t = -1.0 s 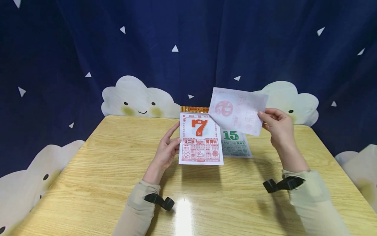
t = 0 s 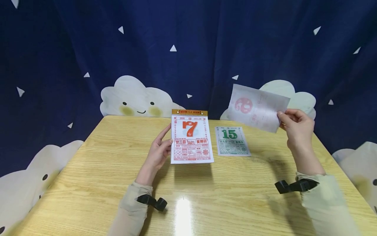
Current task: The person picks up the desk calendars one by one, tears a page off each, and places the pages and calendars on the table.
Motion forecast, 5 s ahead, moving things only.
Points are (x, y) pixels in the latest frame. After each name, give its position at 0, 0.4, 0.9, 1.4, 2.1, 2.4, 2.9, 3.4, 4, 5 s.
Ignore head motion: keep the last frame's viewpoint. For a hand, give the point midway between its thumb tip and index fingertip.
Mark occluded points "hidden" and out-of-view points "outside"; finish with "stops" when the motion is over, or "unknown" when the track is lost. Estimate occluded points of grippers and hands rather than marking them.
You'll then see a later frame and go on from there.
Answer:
tear-off calendar with red 7: (191, 136) (188, 139) (186, 145) (186, 155) (187, 168) (186, 171) (187, 177) (187, 180) (189, 181) (190, 179)
calendar page with red 6: (257, 108) (257, 114) (256, 123) (256, 132) (256, 141) (254, 148) (249, 162) (243, 172) (241, 176) (240, 178)
left hand: (173, 132) (169, 135) (169, 139) (170, 148) (172, 158) (172, 160) (173, 165) (173, 173) stops
right hand: (280, 112) (280, 116) (279, 123) (275, 128) (274, 134) (271, 140) (266, 156) (258, 174) (248, 193) (243, 200)

